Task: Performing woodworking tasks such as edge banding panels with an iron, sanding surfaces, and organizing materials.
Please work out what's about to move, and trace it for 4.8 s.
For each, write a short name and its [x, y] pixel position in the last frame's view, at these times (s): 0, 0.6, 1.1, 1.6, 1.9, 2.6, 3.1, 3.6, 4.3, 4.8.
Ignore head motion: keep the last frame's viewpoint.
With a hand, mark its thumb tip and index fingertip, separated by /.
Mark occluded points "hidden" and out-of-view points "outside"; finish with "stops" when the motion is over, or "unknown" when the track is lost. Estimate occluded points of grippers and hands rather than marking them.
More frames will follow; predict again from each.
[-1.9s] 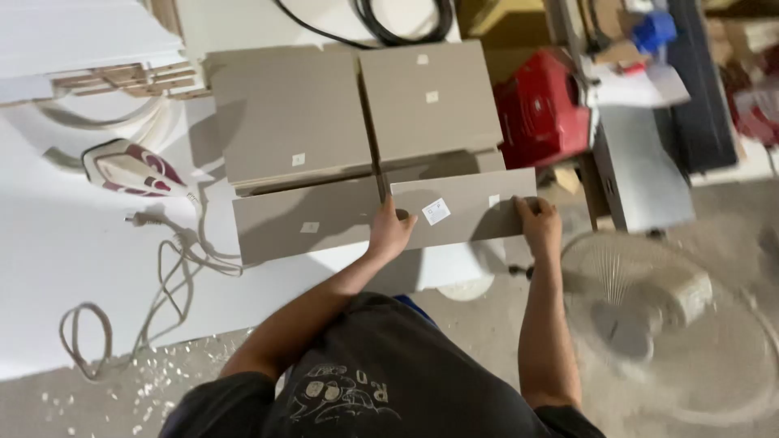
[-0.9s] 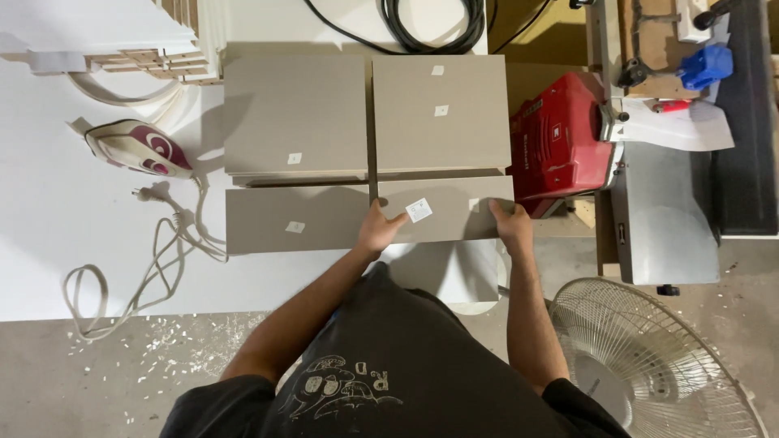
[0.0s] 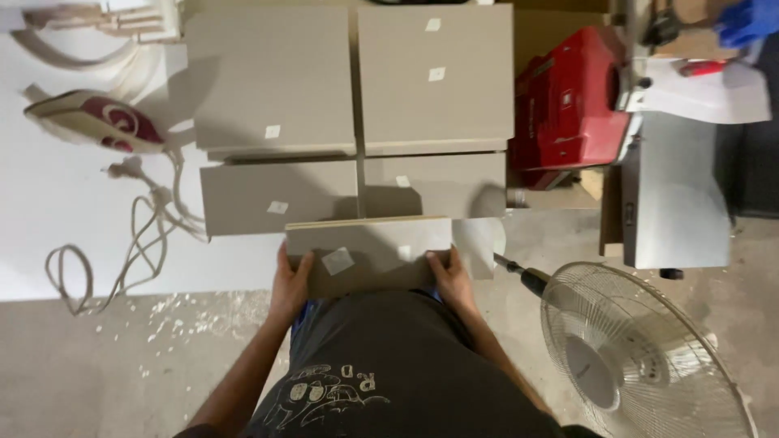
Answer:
narrow grey panel stack with large white label: [369, 254] [241, 215] [214, 210] [208, 214] [171, 229] [102, 345] outside outside outside outside
left hand: [313, 250]/[289, 238] [228, 201]/[204, 196] [226, 196]/[203, 190] [224, 196]/[208, 194] [192, 219]/[180, 213] [141, 329]/[139, 322] outside outside outside outside
right hand: [431, 254]/[449, 247] [332, 196]/[364, 197] [316, 193]/[352, 196] [299, 198]/[339, 205] [288, 217]/[334, 210] [248, 278]/[256, 253] [120, 313]/[130, 300] outside [17, 141]/[34, 145] [18, 138]/[38, 142]

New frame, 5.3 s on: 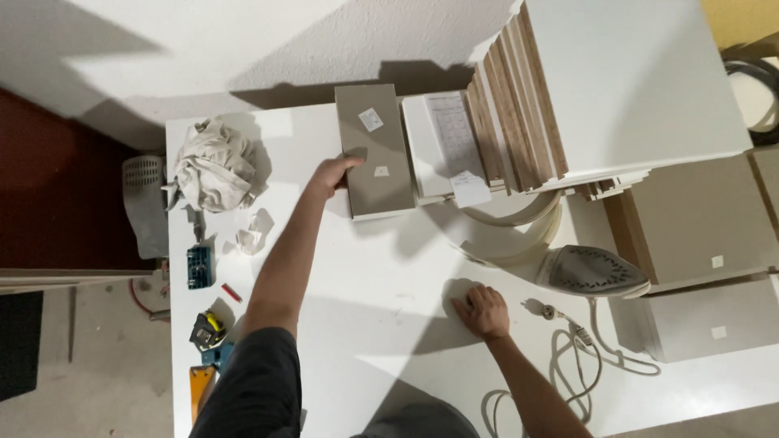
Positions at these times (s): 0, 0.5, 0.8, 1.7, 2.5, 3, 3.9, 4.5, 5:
narrow grey panel stack with large white label: [375, 151] [372, 150] [375, 151] [538, 290] stops
narrow grey panel stack with small sticker: [714, 319] [714, 319] [714, 319] [714, 319] [722, 318] [768, 356] outside outside hidden
left hand: [369, 159]/[354, 165] [363, 163]/[348, 164] [363, 160]/[347, 159] outside [668, 330]/[647, 317] [736, 367]/[692, 357] outside/[749, 283] outside [758, 410]/[705, 397]
right hand: [454, 300]/[472, 302] [452, 298]/[471, 301] [453, 299]/[470, 299] outside outside outside outside outside outside

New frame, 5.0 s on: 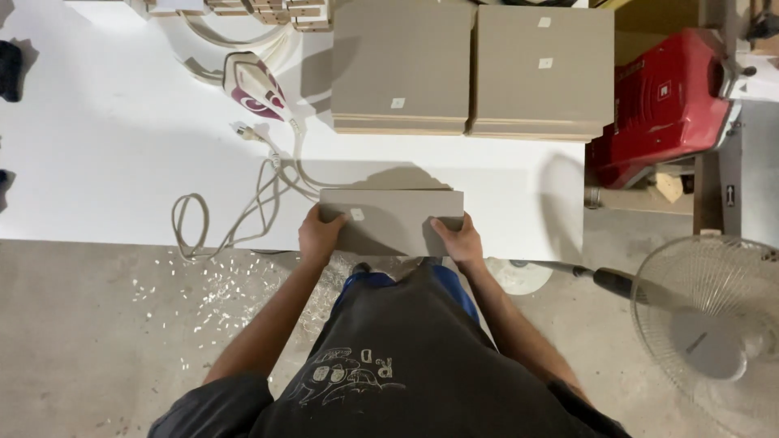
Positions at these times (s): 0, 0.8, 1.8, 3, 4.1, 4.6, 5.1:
narrow grey panel stack with small sticker: [391, 223] [394, 225] [404, 211] [148, 276] outside outside outside
left hand: [346, 217]/[322, 207] [369, 210]/[349, 199] [392, 239]/[397, 245] [83, 323]/[132, 304] outside outside outside
right hand: [431, 220]/[459, 214] [422, 233]/[449, 248] [421, 224]/[431, 226] [220, 288]/[213, 258] outside outside outside

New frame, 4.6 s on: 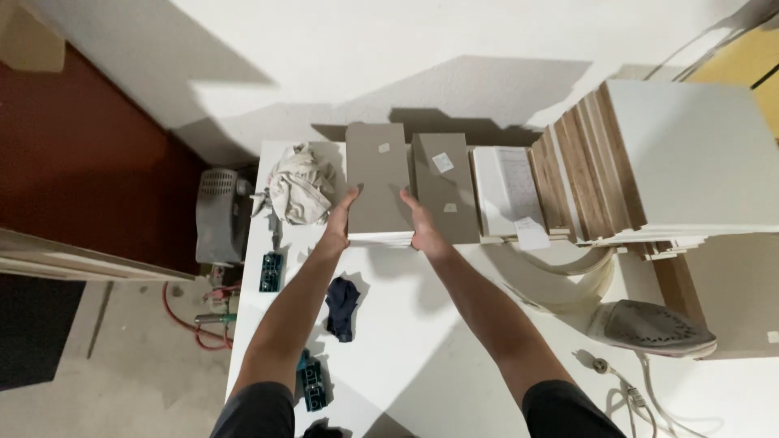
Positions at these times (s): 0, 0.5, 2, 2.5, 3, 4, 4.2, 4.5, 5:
wide grey panel stack with one sticker: [735, 294] [735, 294] [735, 294] [735, 294] [735, 294] outside outside outside outside
left hand: [367, 179]/[355, 192] [351, 189]/[343, 199] outside outside [767, 435]/[738, 427] outside/[726, 318] outside/[746, 318] outside/[775, 381] outside
right hand: [396, 188]/[414, 206] [396, 195]/[406, 203] outside outside outside outside outside outside outside

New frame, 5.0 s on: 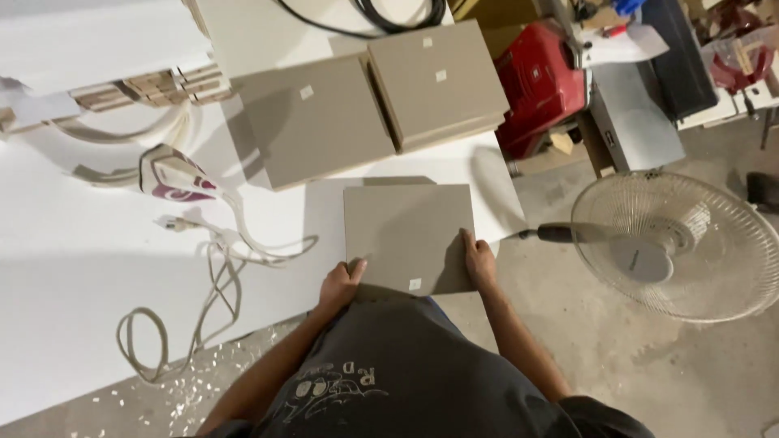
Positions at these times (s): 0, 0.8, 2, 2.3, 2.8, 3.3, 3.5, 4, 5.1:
wide grey panel stack with one sticker: [409, 240] [458, 200] [465, 203] stops
wide grey panels with two stickers: [438, 80] [438, 80] [437, 79] [437, 81] [452, 107] [467, 200] [465, 199] [464, 199] [399, 222]
left hand: [367, 264]/[351, 275] [440, 226]/[416, 244] [401, 127]/[391, 129] [399, 120]/[396, 131] [422, 143]/[400, 147] [438, 243]/[415, 245] [439, 244]/[420, 246] [439, 245]/[419, 247] [358, 275]/[349, 275]
right hand: [466, 230]/[469, 248] [505, 182]/[509, 196] [497, 93]/[503, 95] [489, 90]/[496, 99] [508, 99]/[510, 118] [520, 195]/[524, 211] [516, 197]/[521, 212] [509, 198]/[524, 208] [449, 209]/[456, 203]

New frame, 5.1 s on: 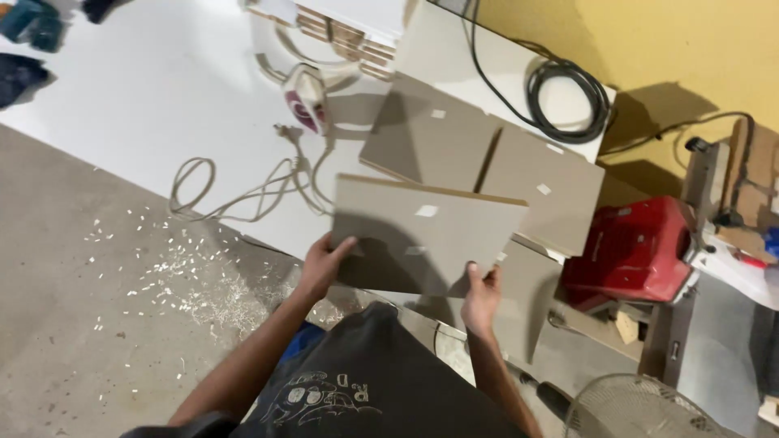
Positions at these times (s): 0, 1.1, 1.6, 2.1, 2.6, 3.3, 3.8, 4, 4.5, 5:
wide grey panels with two stickers: [421, 238] [122, 188] [21, 79] [96, 72] [118, 83] [138, 98] stops
white and purple clothes iron: [308, 100] [308, 100] [308, 100] [308, 100] [308, 100] [308, 100] [308, 100] [310, 94] [310, 184] [307, 234]
white iron power cord with plug: [273, 185] [273, 185] [270, 182] [351, 227] [343, 225] [313, 195] [248, 195] [222, 202] [99, 255] [57, 302]
left hand: [355, 238]/[349, 237] outside/[55, 204] outside outside/[30, 94] [36, 29]/[48, 77] [96, 72]/[75, 64] [143, 138]/[159, 153] [82, 126]/[107, 149] outside outside
right hand: [470, 265]/[480, 265] [163, 158]/[194, 164] [155, 191]/[170, 177] [279, 199]/[286, 201] [285, 151]/[290, 150] [283, 122]/[277, 134] [281, 119]/[306, 113] [299, 115]/[320, 108] [297, 199]/[311, 204] [288, 248]/[302, 251]

